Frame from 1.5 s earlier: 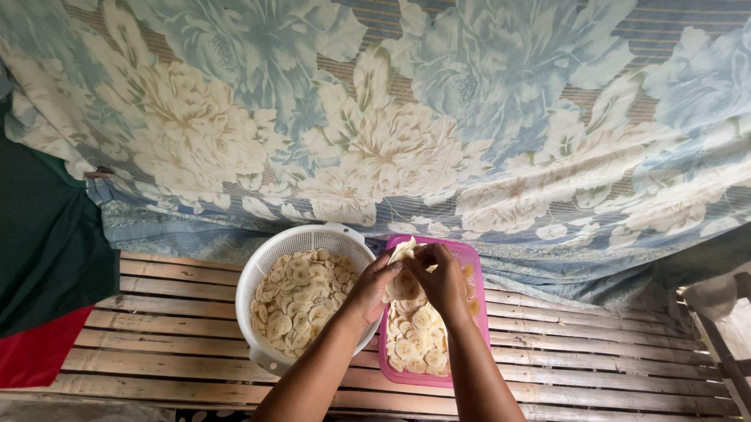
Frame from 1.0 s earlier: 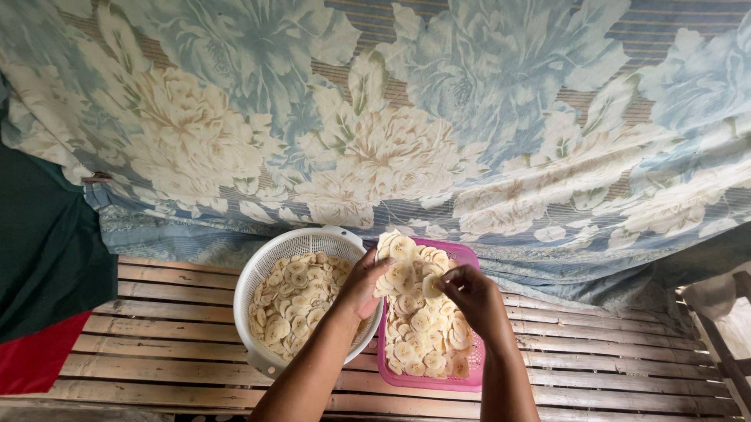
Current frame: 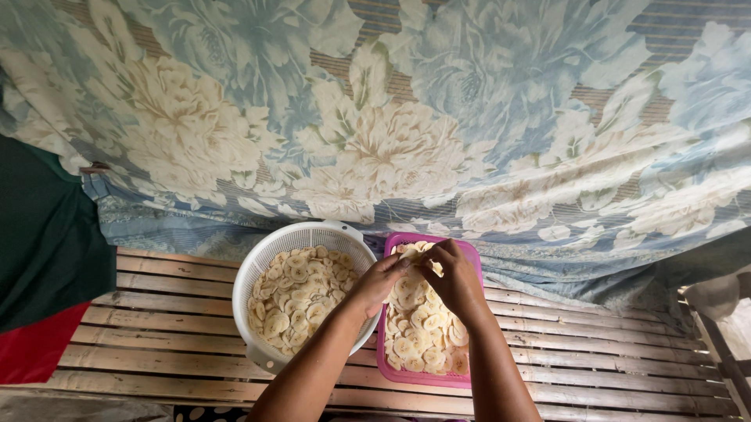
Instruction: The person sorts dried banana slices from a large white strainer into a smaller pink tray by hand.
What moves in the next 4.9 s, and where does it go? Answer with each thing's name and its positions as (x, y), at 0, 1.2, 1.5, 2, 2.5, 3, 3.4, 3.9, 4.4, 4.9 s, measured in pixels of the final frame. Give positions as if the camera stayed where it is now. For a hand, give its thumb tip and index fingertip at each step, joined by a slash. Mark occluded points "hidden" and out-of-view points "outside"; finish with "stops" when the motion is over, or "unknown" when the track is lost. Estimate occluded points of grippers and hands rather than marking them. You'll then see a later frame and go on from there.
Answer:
clump of banana slices: (407, 267) (393, 242) (394, 247) (398, 253) (396, 252) (384, 255) (394, 259) (398, 263) (398, 261) (393, 258)
left hand: (406, 261)/(415, 258) (383, 247)/(390, 230) (385, 249)/(390, 231) (395, 257)/(399, 237) (393, 262)/(388, 235) (383, 268)/(383, 235) (396, 279)/(398, 247) (401, 288)/(406, 253) (396, 278)/(400, 243) (385, 268)/(388, 238)
right hand: (420, 268)/(425, 259) (397, 270)/(397, 251) (405, 266)/(405, 256) (449, 268)/(448, 263) (412, 282)/(411, 272) (434, 279)/(436, 275) (396, 265)/(399, 244) (399, 271)/(408, 255) (438, 273)/(441, 263) (431, 280)/(427, 265)

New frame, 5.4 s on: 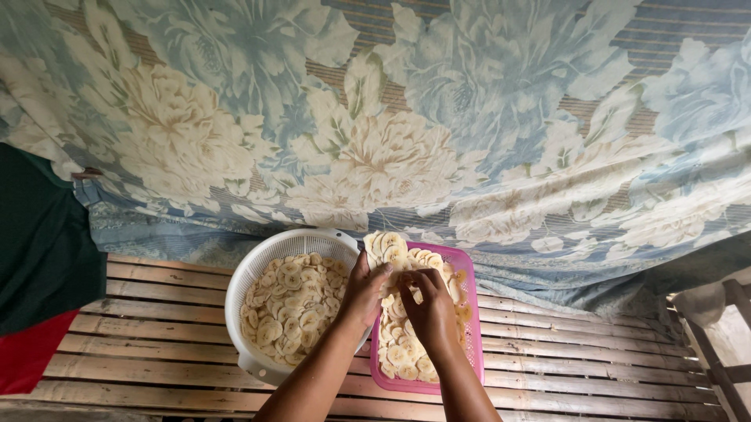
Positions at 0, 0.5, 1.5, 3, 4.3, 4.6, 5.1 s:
clump of banana slices: (386, 254) (386, 262) (389, 272) (394, 272) (397, 251) stops
banana slice: hidden hidden hidden hidden (416, 246) (453, 293) hidden
left hand: (390, 268)/(383, 247) (387, 272)/(386, 247) (379, 263)/(389, 255) (397, 277)/(400, 261) (398, 258)/(402, 237) (389, 255)/(390, 235) (402, 265)/(402, 244)
right hand: (402, 285)/(404, 273) (427, 281)/(432, 276) (427, 300)/(429, 293) (408, 270)/(410, 262) (428, 245)/(426, 244) (464, 275)/(453, 283) (412, 251)/(414, 239)

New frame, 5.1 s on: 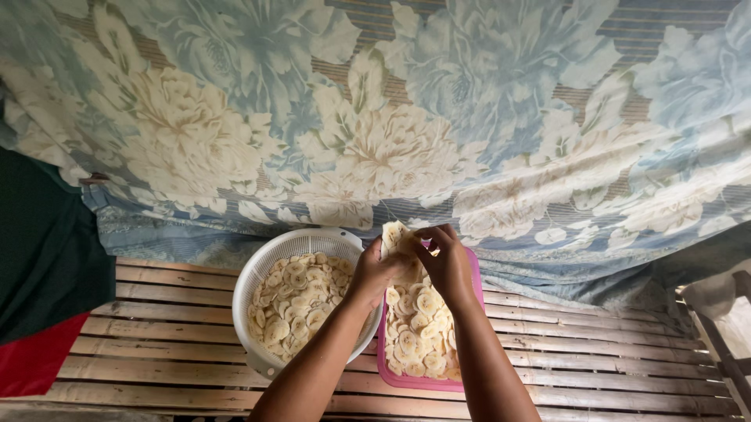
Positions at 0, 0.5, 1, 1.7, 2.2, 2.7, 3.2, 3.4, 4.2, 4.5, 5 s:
clump of banana slices: (398, 245) (393, 245) (396, 247) (394, 255) (392, 257) (388, 254) (405, 263) (405, 262) (384, 246) (394, 237) (401, 222)
left hand: (407, 260)/(406, 240) (397, 254)/(393, 232) (396, 250)/(395, 242) (395, 253)/(395, 245) (392, 255)/(392, 249) (390, 258)/(389, 243) (417, 274)/(411, 251) (411, 271)/(406, 251) (385, 247)/(383, 230) (396, 242)/(397, 224) (404, 227)/(407, 217)
right hand: (415, 246)/(418, 233) (427, 259)/(428, 267) (416, 256)/(422, 244) (419, 290)/(424, 288) (433, 297)/(432, 294) (453, 293)/(449, 296) (439, 265)/(436, 265) (451, 270)/(448, 272) (434, 278)/(433, 286) (423, 257)/(427, 251) (413, 218)/(423, 213)

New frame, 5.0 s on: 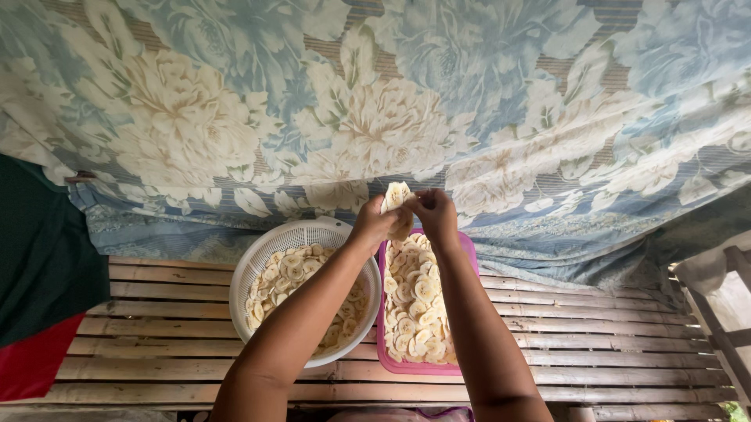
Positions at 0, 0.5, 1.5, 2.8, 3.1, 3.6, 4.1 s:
clump of banana slices: (398, 207) (397, 219) (412, 244) (407, 243) (400, 243) (407, 243) (395, 238)
banana slice: hidden hidden hidden (431, 225) (452, 243) hidden hidden
left hand: (401, 212)/(403, 202) (396, 221)/(398, 201) (408, 226)/(412, 226) (408, 223)/(413, 225) (400, 221)/(404, 220) (405, 226)/(410, 224) (391, 219)/(404, 210)
right hand: (409, 203)/(418, 198) (421, 261)/(418, 258) (432, 219)/(431, 218) (444, 220)/(440, 220) (458, 232)/(449, 230) (433, 250)/(439, 241) (428, 290)/(428, 285)

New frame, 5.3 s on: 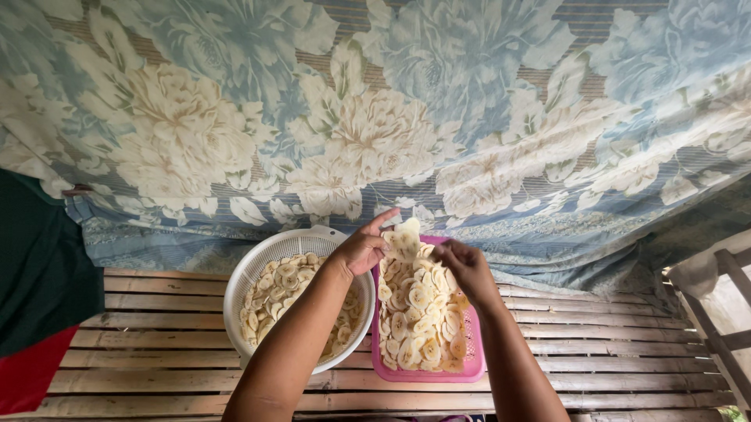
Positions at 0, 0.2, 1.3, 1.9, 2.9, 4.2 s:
clump of banana slices: (401, 239) (404, 240) (410, 237) (405, 230) (402, 231) (404, 222)
left hand: (387, 245)/(400, 210) (386, 243)/(398, 210) (386, 245)/(398, 220) (400, 231)/(408, 219) (403, 242)/(408, 227) (404, 231)/(406, 220)
right hand: (437, 251)/(432, 259) (417, 284)/(418, 275) (417, 250)/(422, 229) (409, 233)/(414, 224) (408, 231)/(410, 219) (418, 238)/(419, 226)

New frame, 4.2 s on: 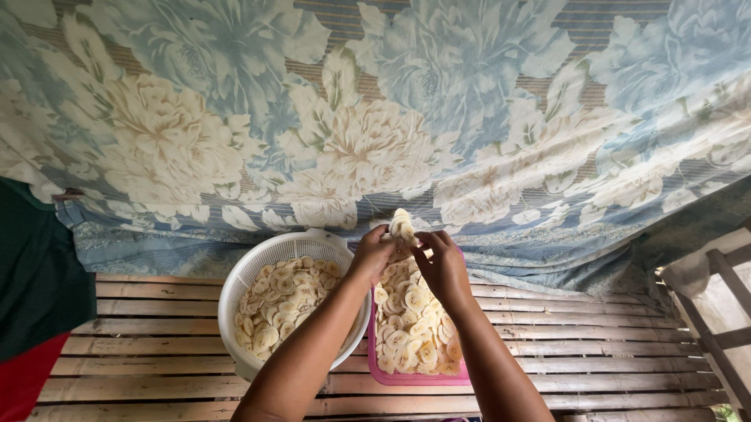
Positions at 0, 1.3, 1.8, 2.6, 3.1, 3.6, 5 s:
clump of banana slices: (401, 231) (406, 244) (398, 238) (394, 236) (405, 229) (391, 231) (405, 252)
left hand: (401, 239)/(404, 228) (399, 244)/(408, 241) (392, 237)/(399, 234) (393, 240)/(397, 230) (405, 245)/(408, 234) (389, 238)/(393, 227) (402, 249)/(408, 243)
right hand: (415, 249)/(417, 236) (418, 259)/(420, 250) (426, 300)/(419, 294) (409, 293)/(417, 292) (421, 242)/(416, 249) (422, 297)/(418, 296) (417, 244)/(415, 236)

